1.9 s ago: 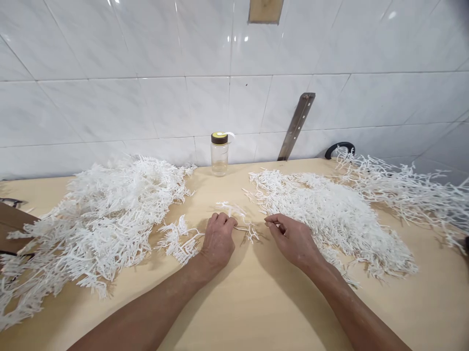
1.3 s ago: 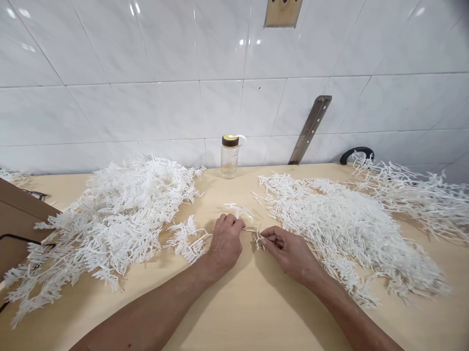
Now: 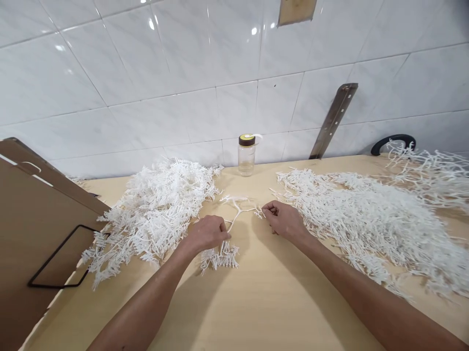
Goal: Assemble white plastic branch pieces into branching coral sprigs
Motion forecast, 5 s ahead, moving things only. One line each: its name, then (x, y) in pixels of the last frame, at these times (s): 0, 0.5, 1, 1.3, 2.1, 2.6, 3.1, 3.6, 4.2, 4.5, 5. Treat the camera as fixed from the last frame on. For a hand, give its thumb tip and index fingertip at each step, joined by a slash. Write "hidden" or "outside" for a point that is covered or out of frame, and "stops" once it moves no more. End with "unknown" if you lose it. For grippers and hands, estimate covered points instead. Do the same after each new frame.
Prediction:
white plastic branch with leafy tufts: (232, 227) (243, 218) (249, 217) (248, 218) (250, 219) (246, 225) (251, 222) (251, 218) stops
left hand: (228, 236)/(224, 237) (246, 214)/(241, 221) (255, 210)/(249, 219) (253, 215)/(250, 219) (250, 225)/(250, 221) (241, 223)/(241, 224) (253, 229)/(256, 239) (257, 228)/(261, 238) (255, 225)/(255, 224) (257, 227)/(256, 223) (258, 232)/(261, 226)
right hand: (266, 212)/(263, 214) (274, 202)/(277, 199) (259, 220)/(260, 222) (269, 214)/(271, 217) (276, 212)/(276, 214) (272, 218)/(271, 222) (273, 214)/(272, 217) (277, 211)/(273, 212) (270, 217)/(269, 216) (261, 224)/(262, 231) (262, 226)/(265, 231)

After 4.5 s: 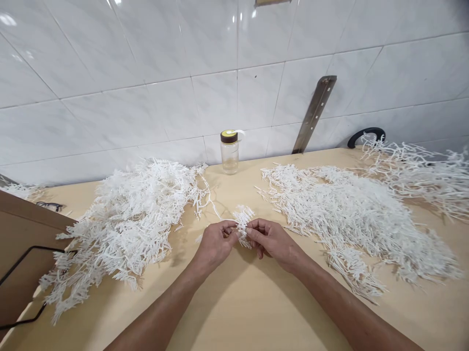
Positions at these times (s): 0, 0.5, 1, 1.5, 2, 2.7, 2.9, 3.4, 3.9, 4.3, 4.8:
white plastic branch with leafy tufts: (233, 221) (235, 222) (235, 225) (233, 226) (234, 222) (228, 221) (229, 221) (232, 224) (232, 217) (239, 213) (235, 211)
left hand: (241, 233)/(241, 227) (242, 238)/(246, 230) (242, 227)/(243, 234) (240, 227)/(236, 234) (243, 226)/(239, 231) (232, 232)/(236, 243) (232, 234)/(236, 242) (244, 222)/(244, 233) (243, 216)/(239, 219) (247, 213)/(241, 222) (250, 217)/(247, 221)
right hand: (245, 230)/(247, 236) (246, 231)/(249, 236) (250, 241)/(248, 238) (244, 239)/(244, 240) (241, 236)/(247, 239) (247, 242)/(250, 240) (248, 241)/(253, 241) (241, 244)/(246, 248) (259, 224)/(255, 222) (257, 221)/(256, 225) (255, 214)/(254, 213)

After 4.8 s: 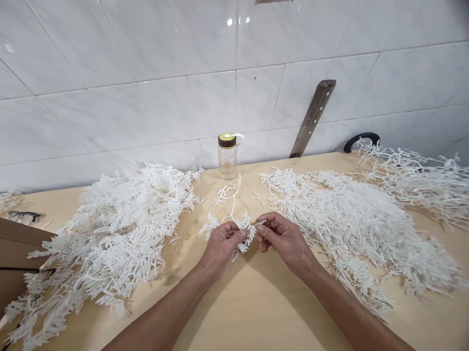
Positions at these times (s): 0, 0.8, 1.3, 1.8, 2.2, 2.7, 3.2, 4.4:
left hand: (253, 229)/(248, 232) (246, 227)/(242, 230) (251, 235)/(243, 235) (254, 237)/(244, 240) (249, 231)/(241, 239) (252, 233)/(247, 236) (248, 230)/(242, 242) (252, 236)/(241, 246)
right hand: (258, 225)/(256, 224) (256, 237)/(252, 232) (260, 221)/(258, 237) (251, 230)/(254, 241) (250, 233)/(251, 233) (249, 234)/(249, 231) (250, 230)/(248, 238) (263, 228)/(262, 233)

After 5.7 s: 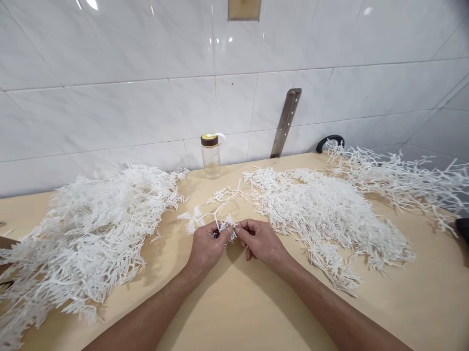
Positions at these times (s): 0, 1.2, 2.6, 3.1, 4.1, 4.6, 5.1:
right hand: (235, 230)/(236, 236) (274, 206)/(277, 204) (237, 233)/(237, 240) (258, 217)/(260, 218) (234, 230)/(236, 236) (246, 227)/(247, 227) (265, 212)/(263, 211)

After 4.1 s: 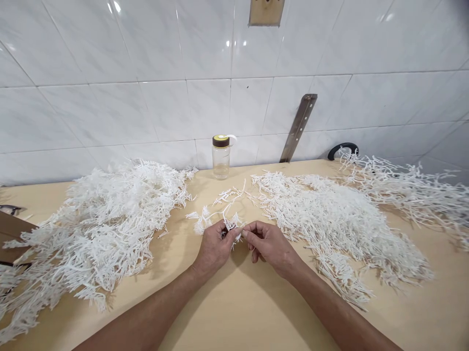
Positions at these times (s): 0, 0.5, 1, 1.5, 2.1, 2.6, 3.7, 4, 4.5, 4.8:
right hand: (242, 231)/(243, 238) (254, 229)/(255, 230) (275, 216)/(272, 214) (244, 236)/(244, 241) (247, 240)/(246, 243) (247, 244)/(244, 245) (242, 231)/(244, 242) (242, 236)/(243, 242) (267, 222)/(268, 222) (274, 210)/(274, 210)

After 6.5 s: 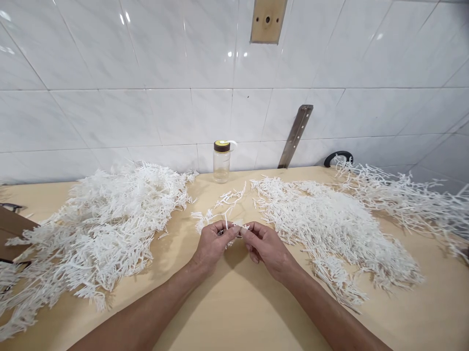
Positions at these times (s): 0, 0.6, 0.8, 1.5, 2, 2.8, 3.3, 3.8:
right hand: (242, 229)/(243, 237) (249, 234)/(245, 230) (250, 238)/(243, 233) (244, 229)/(248, 239) (244, 228)/(249, 245) (245, 236)/(249, 244) (248, 237)/(253, 244) (284, 216)/(286, 215)

